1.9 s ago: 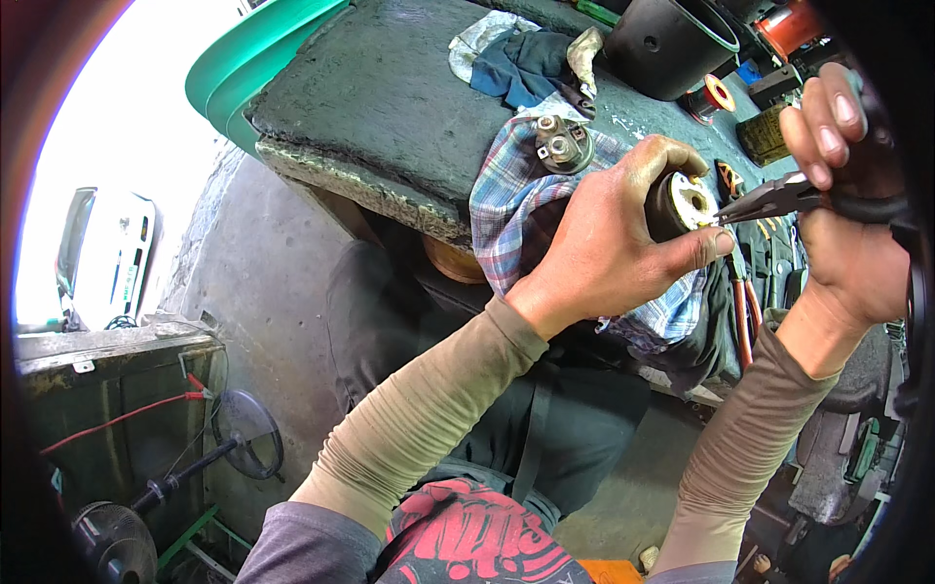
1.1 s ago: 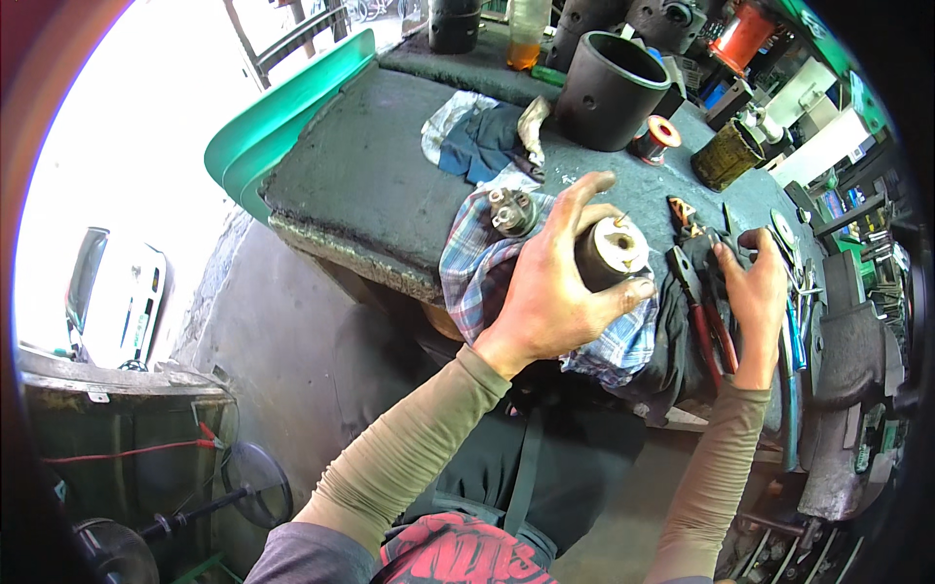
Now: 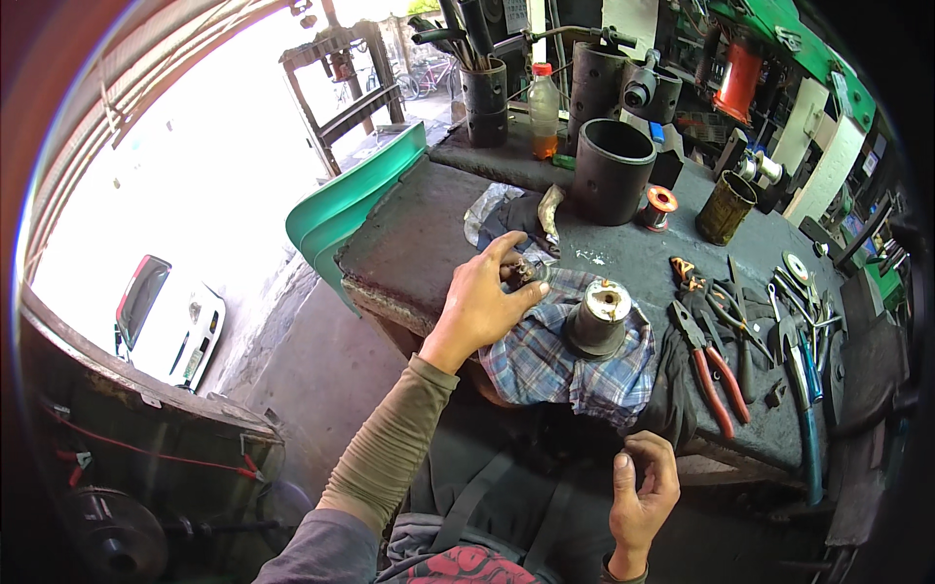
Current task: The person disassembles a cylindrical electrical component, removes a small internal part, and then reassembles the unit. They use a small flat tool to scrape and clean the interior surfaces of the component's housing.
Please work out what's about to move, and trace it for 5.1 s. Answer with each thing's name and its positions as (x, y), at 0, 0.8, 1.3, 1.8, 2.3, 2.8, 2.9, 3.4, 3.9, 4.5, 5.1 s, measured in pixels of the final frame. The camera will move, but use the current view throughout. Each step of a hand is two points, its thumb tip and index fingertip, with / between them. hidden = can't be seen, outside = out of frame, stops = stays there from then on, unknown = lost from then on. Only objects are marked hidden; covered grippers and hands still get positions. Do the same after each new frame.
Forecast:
round solenoid cap with terminals: (524, 273) (489, 405) (500, 430) (501, 442) (517, 464) (513, 478) (515, 478) (524, 476) (522, 473) (515, 472) (527, 475)
left hand: (544, 291)/(519, 236) (459, 399)/(481, 354) (468, 432)/(496, 381) (473, 442)/(505, 394) (489, 471)/(520, 410) (472, 482)/(519, 424) (475, 480)/(521, 425) (489, 479)/(528, 424) (487, 477)/(525, 421) (473, 477)/(527, 422) (499, 484)/(531, 421)
right hand: (618, 455)/(629, 445) (500, 430)/(506, 377) (507, 460)/(514, 438) (511, 470)/(518, 448) (521, 490)/(533, 474) (517, 501)/(526, 485) (519, 500)/(528, 484) (527, 497)/(539, 481) (528, 495)/(535, 479) (522, 499)/(527, 478) (535, 501)/(541, 482)

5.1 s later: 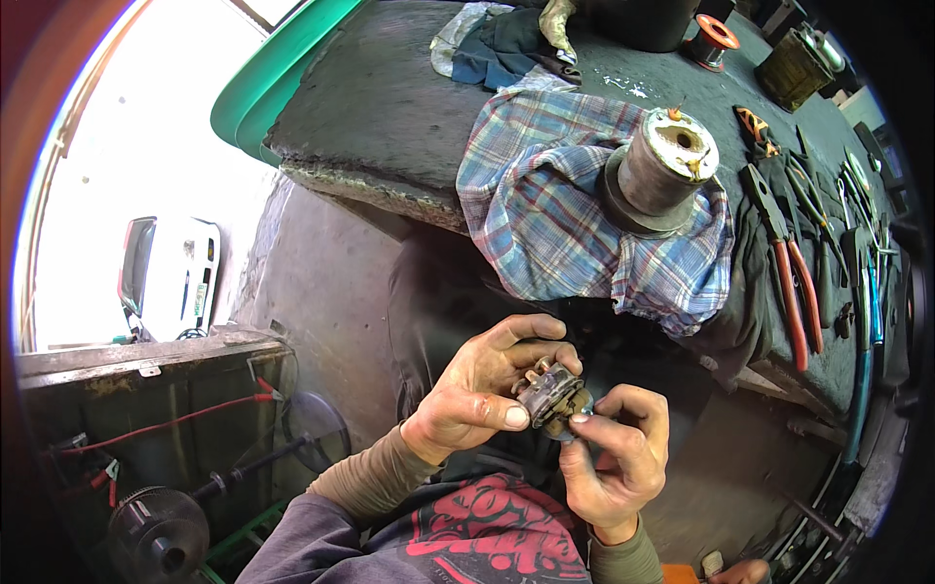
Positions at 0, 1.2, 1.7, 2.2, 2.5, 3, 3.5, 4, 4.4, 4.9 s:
round solenoid cap with terminals: (552, 397) (589, 354) (574, 354) (577, 369) (577, 369) (576, 367) (573, 370) stops
left hand: (515, 422)/(556, 319) (594, 379)/(586, 313) (567, 363)/(573, 315) (550, 374)/(583, 335) (542, 369)/(581, 336) (543, 361)/(583, 336) (538, 353)/(584, 335) (551, 356)/(587, 336) (558, 364)/(584, 337) (555, 369)/(577, 338)
right hand: (564, 434)/(573, 419) (590, 375)/(599, 367) (587, 384)/(597, 372) (581, 387)/(599, 369) (578, 389)/(599, 371) (573, 387)/(593, 364) (567, 401)/(595, 363) (570, 401)/(596, 364) (571, 395)/(599, 355) (573, 392)/(594, 358)

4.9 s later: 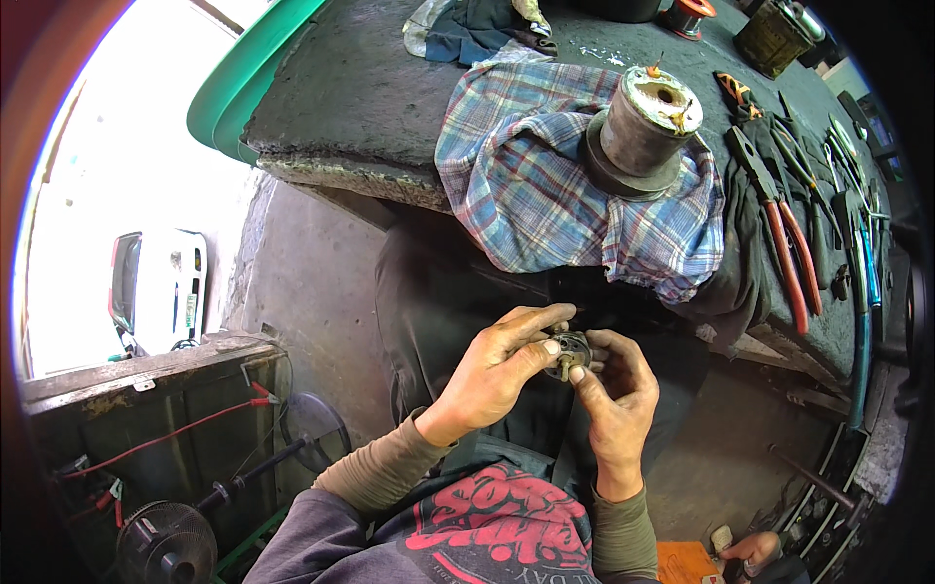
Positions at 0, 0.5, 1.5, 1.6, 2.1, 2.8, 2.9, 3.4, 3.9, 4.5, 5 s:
round solenoid cap with terminals: (570, 352) (565, 349) (469, 185) (478, 112) (468, 86) (457, 58) stops
small flat metal blade: hidden hidden (778, 185) (778, 185) (778, 185) (778, 185) hidden hidden hidden hidden (842, 168)
left hand: (549, 346)/(570, 314) (562, 351)/(578, 329) (461, 175)/(472, 150) (473, 96)/(477, 87) (478, 44)/(462, 1) (601, 358)/(619, 309) (598, 305)/(582, 212) (677, 180)/(623, 65) (689, 178)/(651, 76) (688, 176)/(639, 91) (695, 170)/(642, 68)
right hand: (569, 369)/(589, 333) (577, 358)/(588, 332) (597, 365)/(604, 346) (592, 369)/(604, 333) (611, 354)/(614, 328) (717, 373)/(667, 314) (752, 361)/(721, 302) (834, 289)/(810, 252) (807, 246)/(795, 229) (779, 192)/(786, 187) (834, 184)/(830, 177)

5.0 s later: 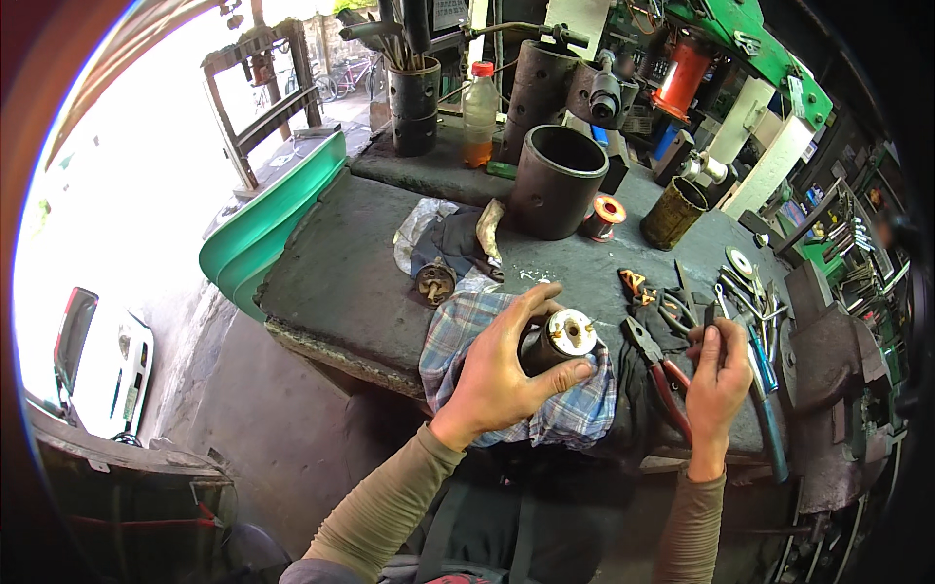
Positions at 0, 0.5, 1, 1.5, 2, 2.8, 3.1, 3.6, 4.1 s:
small flat metal blade: (711, 317) (666, 333) (642, 360) hidden hidden hidden hidden hidden hidden
left hand: (587, 367)/(558, 296) (582, 361)/(560, 306) (578, 377)/(558, 308) (584, 380)/(563, 317) (563, 372)/(557, 300) (563, 347)/(569, 323) (560, 348)/(570, 325) (560, 354)/(573, 320) (568, 370)/(569, 323)
right hand: (707, 329)/(705, 323) (668, 352)/(671, 332) (597, 376)/(622, 313) (569, 375)/(593, 310) (577, 378)/(604, 307) (575, 375)/(602, 309) (577, 377)/(603, 310) (575, 380)/(596, 313) (575, 373)/(611, 311)

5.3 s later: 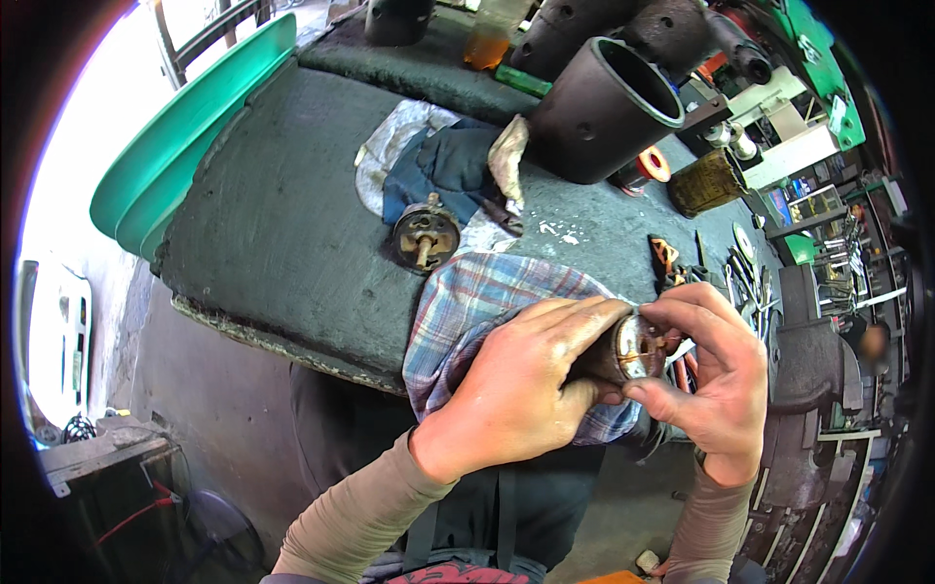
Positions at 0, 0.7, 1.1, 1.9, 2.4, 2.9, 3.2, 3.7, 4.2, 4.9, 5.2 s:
cylindrical metal solenoid body: (622, 347) (600, 330) (592, 337) (590, 347) (568, 286) (483, 411) (450, 445) (445, 459) (475, 485) (462, 540) (460, 539)
left hand: (600, 387)/(622, 305) (629, 377)/(628, 284) (605, 366)/(616, 298) (592, 385)/(623, 300) (581, 273)/(541, 202) (345, 362)/(467, 337) (333, 404)/(441, 366) (346, 400)/(449, 382) (375, 449)/(461, 428) (406, 509)/(443, 503) (404, 508)/(434, 500)
right hand: (625, 393)/(648, 314) (564, 374)/(601, 312) (558, 370)/(602, 311) (552, 386)/(601, 317) (545, 388)/(625, 297) (552, 383)/(619, 311) (554, 382)/(612, 314) (558, 381)/(607, 317) (584, 376)/(615, 323) (604, 364)/(622, 318) (600, 362)/(620, 316)

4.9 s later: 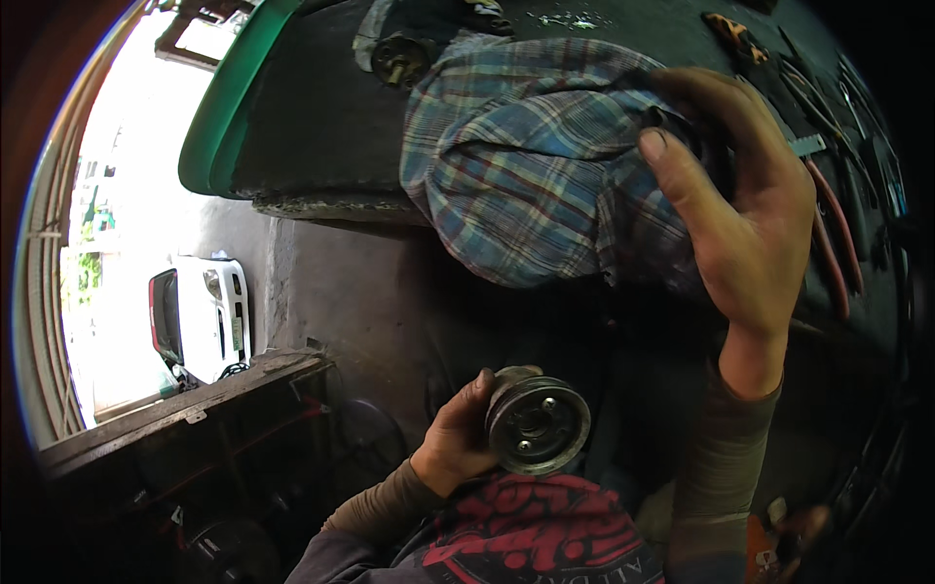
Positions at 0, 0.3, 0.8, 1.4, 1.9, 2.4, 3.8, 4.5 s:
cylindrical metal solenoid body: (535, 420) (535, 419) (554, 418) (568, 408) (596, 397) (631, 406) (615, 411) (594, 443)
left hand: (473, 372)/(521, 372) (473, 372)/(512, 368) (483, 370)/(536, 368) (490, 378)/(547, 358) (533, 403)/(563, 341) (586, 439)/(596, 354) (585, 442)/(592, 365) (560, 480)/(575, 400)
right hand: (652, 142)/(660, 79) (648, 141)/(657, 77) (658, 140)/(663, 81) (706, 144)/(710, 95) (567, 461)/(622, 347) (610, 455)/(667, 360) (603, 462)/(649, 366) (581, 487)/(602, 412)

